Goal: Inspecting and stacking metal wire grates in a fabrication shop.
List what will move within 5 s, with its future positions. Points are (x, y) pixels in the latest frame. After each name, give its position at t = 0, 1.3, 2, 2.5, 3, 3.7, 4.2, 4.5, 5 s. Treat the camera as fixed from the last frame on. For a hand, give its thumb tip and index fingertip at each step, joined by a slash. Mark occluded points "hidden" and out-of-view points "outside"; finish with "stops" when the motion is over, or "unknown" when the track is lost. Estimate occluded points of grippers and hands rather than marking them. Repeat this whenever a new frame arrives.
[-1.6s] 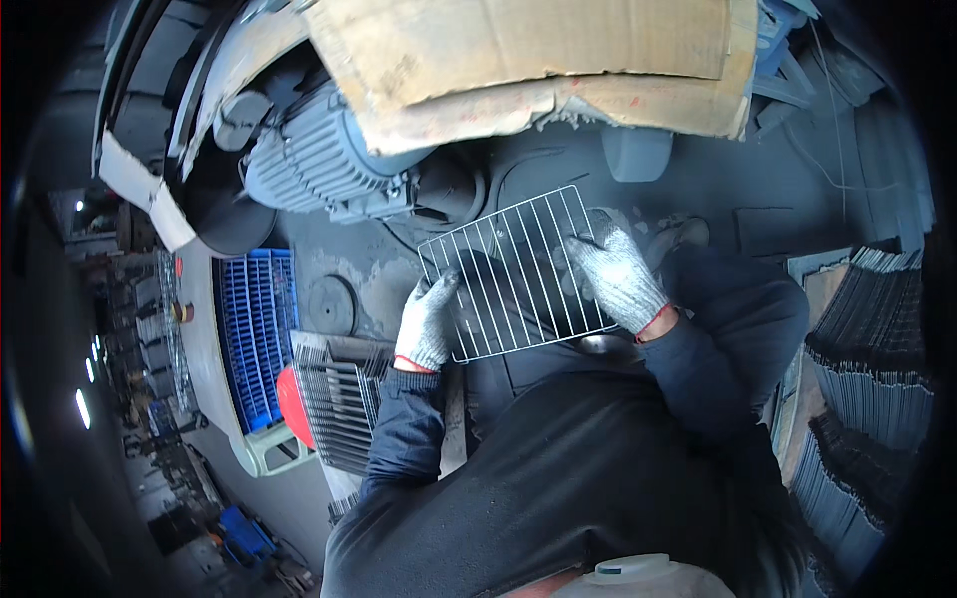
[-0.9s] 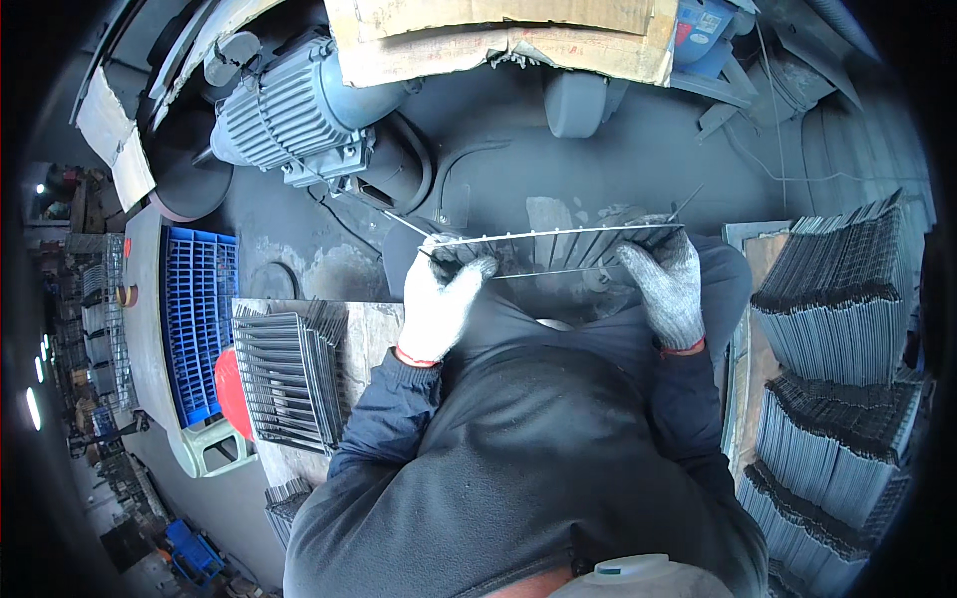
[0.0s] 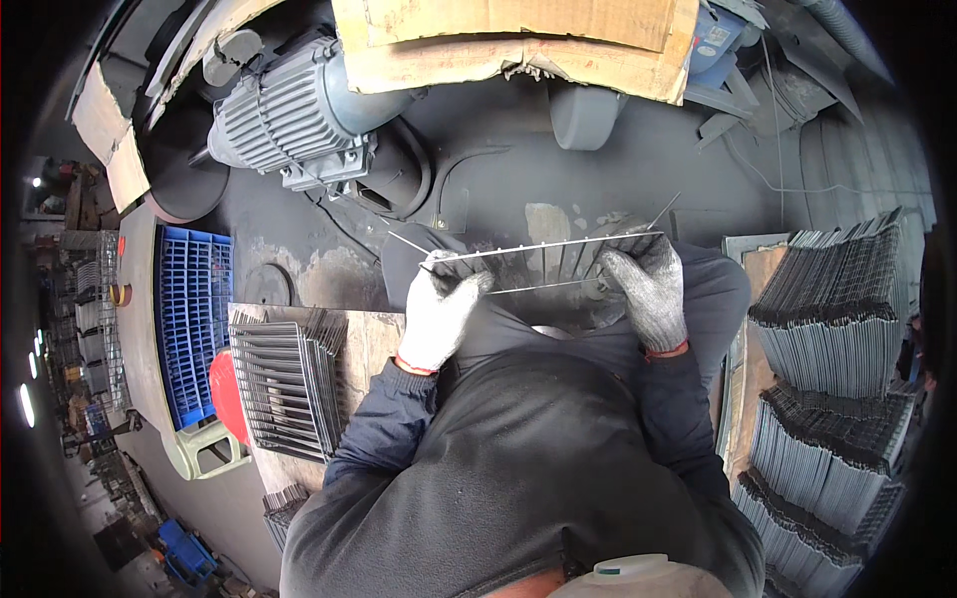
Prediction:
metal wire grate: (544, 263) (544, 258) (546, 265) (533, 270) (532, 270) (541, 249) (566, 241) (567, 239) (562, 217)
left hand: (482, 280)/(473, 267) (486, 272)/(474, 260) (469, 261)/(459, 268) (456, 261)/(455, 268) (456, 260)/(458, 267) (459, 236)/(460, 247) (514, 255)/(509, 245) (507, 238)/(508, 237) (504, 221)/(507, 216)
right hand: (604, 257)/(614, 240) (609, 247)/(614, 220) (608, 239)/(609, 227) (618, 230)/(600, 225) (624, 231)/(606, 225) (609, 241)/(605, 228) (637, 231)/(629, 223) (631, 238)/(622, 232) (627, 205)/(626, 212)

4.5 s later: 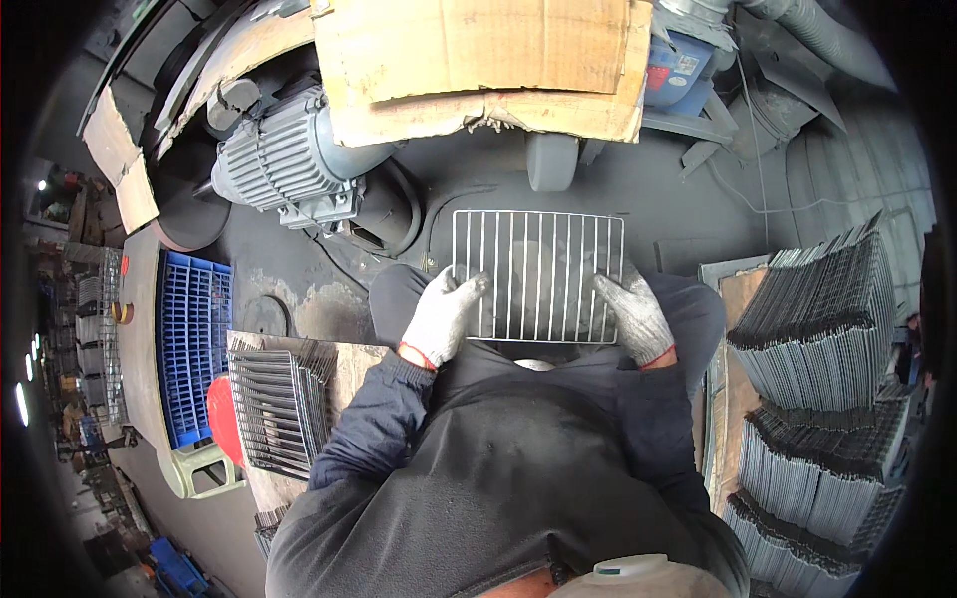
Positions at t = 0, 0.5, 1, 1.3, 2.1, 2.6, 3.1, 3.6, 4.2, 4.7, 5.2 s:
metal wire grate: (538, 277) (534, 255) (567, 251) (486, 263) (897, 318) (884, 295) (883, 296) (883, 287) (886, 281) (886, 284) hidden
left hand: (481, 276)/(484, 276) (480, 261)/(483, 256) (517, 258)/(522, 254) (432, 277)/(437, 273) (477, 268)/(492, 279) (487, 277)/(488, 293) (492, 279)/(496, 293) (489, 282)/(496, 292) (500, 285)/(501, 293) (499, 286)/(503, 290) (495, 291)/(495, 290)
right hand: (600, 273)/(592, 268) (596, 241)/(596, 248) (627, 238)/(621, 234) (541, 241)/(537, 243) (891, 378)/(905, 345) (880, 346)/(890, 317) (864, 340)/(884, 332) (868, 331)/(885, 317) (880, 317)/(883, 320) (888, 328)/(895, 331) (554, 288)/(556, 287)

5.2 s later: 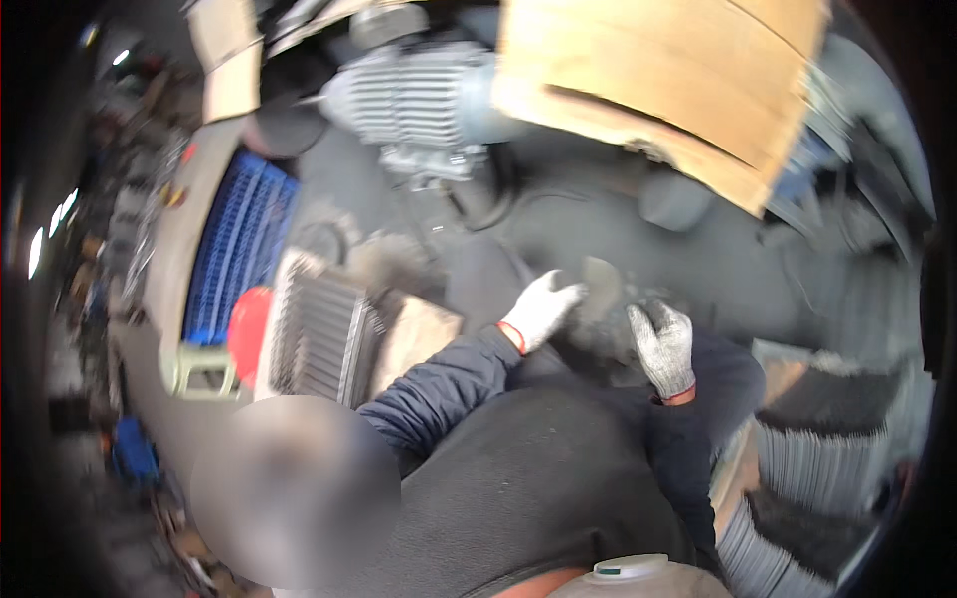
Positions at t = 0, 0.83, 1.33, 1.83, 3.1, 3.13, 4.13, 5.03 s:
metal wire grate: hidden (319, 336) (431, 305) (623, 281) (659, 285) (670, 288) (601, 270) (682, 299)
left hand: (575, 295)/(573, 294) (269, 319)/(267, 317) (377, 285)/(372, 260) (575, 252)/(569, 237) (612, 247)/(606, 250) (627, 253)/(621, 255) (566, 238)/(560, 244) (645, 256)/(648, 253)
right hand: (635, 311)/(636, 311) (597, 339)/(603, 330) (561, 314)/(576, 244) (681, 276)/(677, 276) (703, 282)/(702, 273) (718, 287)/(717, 278) (660, 270)/(658, 261) (732, 324)/(732, 307)

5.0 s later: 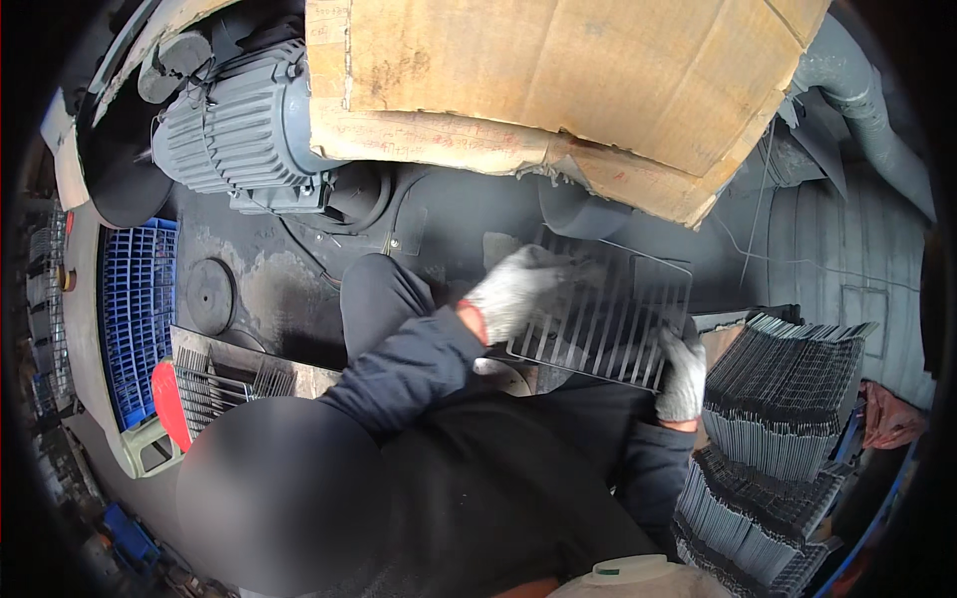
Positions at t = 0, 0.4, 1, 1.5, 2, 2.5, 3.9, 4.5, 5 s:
metal wire grate: (606, 311) (461, 296) (607, 298) (553, 330) (589, 312) (549, 297) (574, 301) (564, 299) (516, 288)
left hand: (557, 271)/(560, 261) (401, 274)/(403, 280) (471, 344)/(393, 303) (492, 316)/(484, 323) (544, 294)/(542, 289) (501, 278)/(502, 275) (524, 281)/(521, 276) (516, 281)/(513, 275) (469, 269)/(469, 267)
right hand: (664, 331)/(664, 309) (533, 300)/(532, 273) (620, 349)/(630, 331) (676, 353)/(700, 326) (649, 315)/(649, 298) (617, 294)/(619, 277) (630, 301)/(637, 282) (624, 298)/(627, 282) (592, 286)/(585, 275)

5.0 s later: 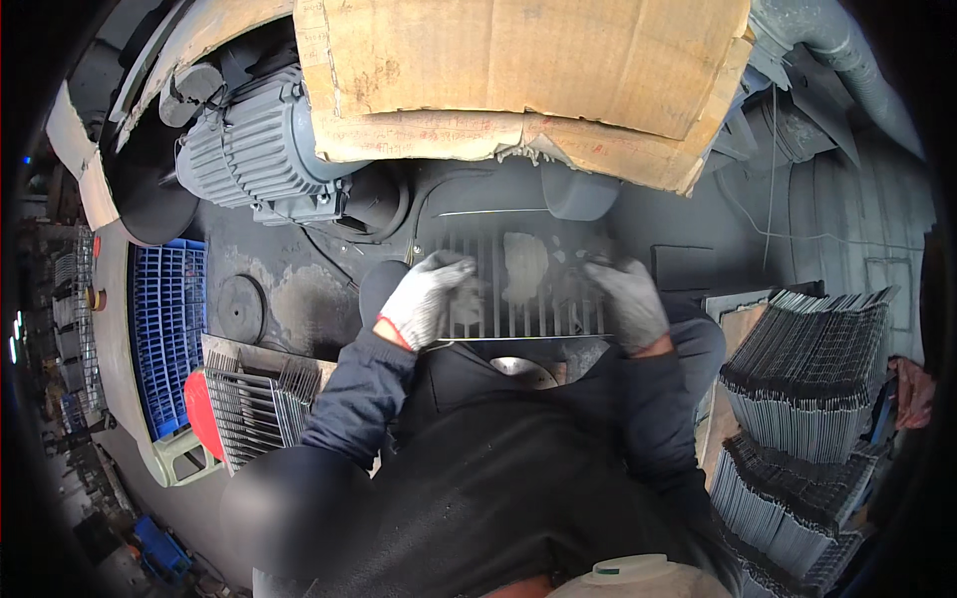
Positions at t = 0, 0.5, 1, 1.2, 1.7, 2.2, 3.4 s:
metal wire grate: (523, 277) (485, 276) (517, 326) (537, 337) (538, 324) (595, 283) (696, 364)
left hand: (475, 261)/(477, 261) (431, 267)/(436, 266) (448, 343)/(442, 330) (464, 343)/(458, 329) (483, 320)/(476, 314) (553, 258)/(547, 257) (508, 297)/(508, 289)
right hand: (599, 268)/(592, 258) (560, 267)/(551, 261) (591, 326)/(594, 297) (613, 343)/(621, 321) (610, 310)/(606, 293) (656, 268)/(653, 267) (753, 383)/(749, 356)

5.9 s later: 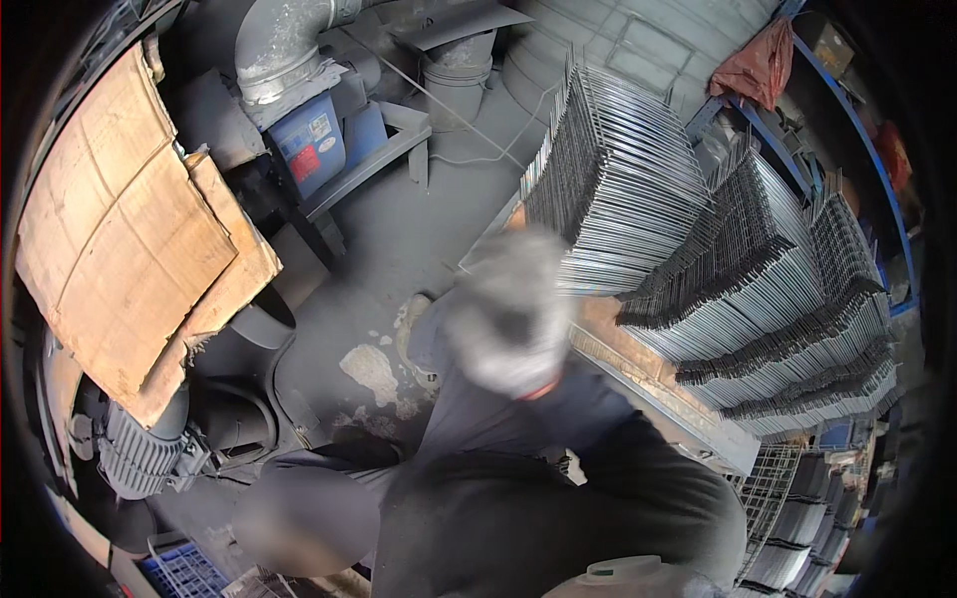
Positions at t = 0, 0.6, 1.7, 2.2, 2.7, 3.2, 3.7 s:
metal wire grate: (217, 565) (341, 388) (354, 360) (361, 357) (357, 362) (339, 373) (288, 455)
left hand: outside (299, 404)/(293, 400) (309, 380)/(315, 374) (319, 377)/(327, 373) (298, 365)/(306, 355) (289, 385)/(300, 375) (255, 477)/(256, 471)
right hand: (454, 318)/(467, 277) (361, 340)/(359, 333) (381, 311)/(382, 315) (381, 310)/(379, 309) (404, 296)/(395, 294) (374, 320)/(366, 316) (312, 406)/(297, 391)

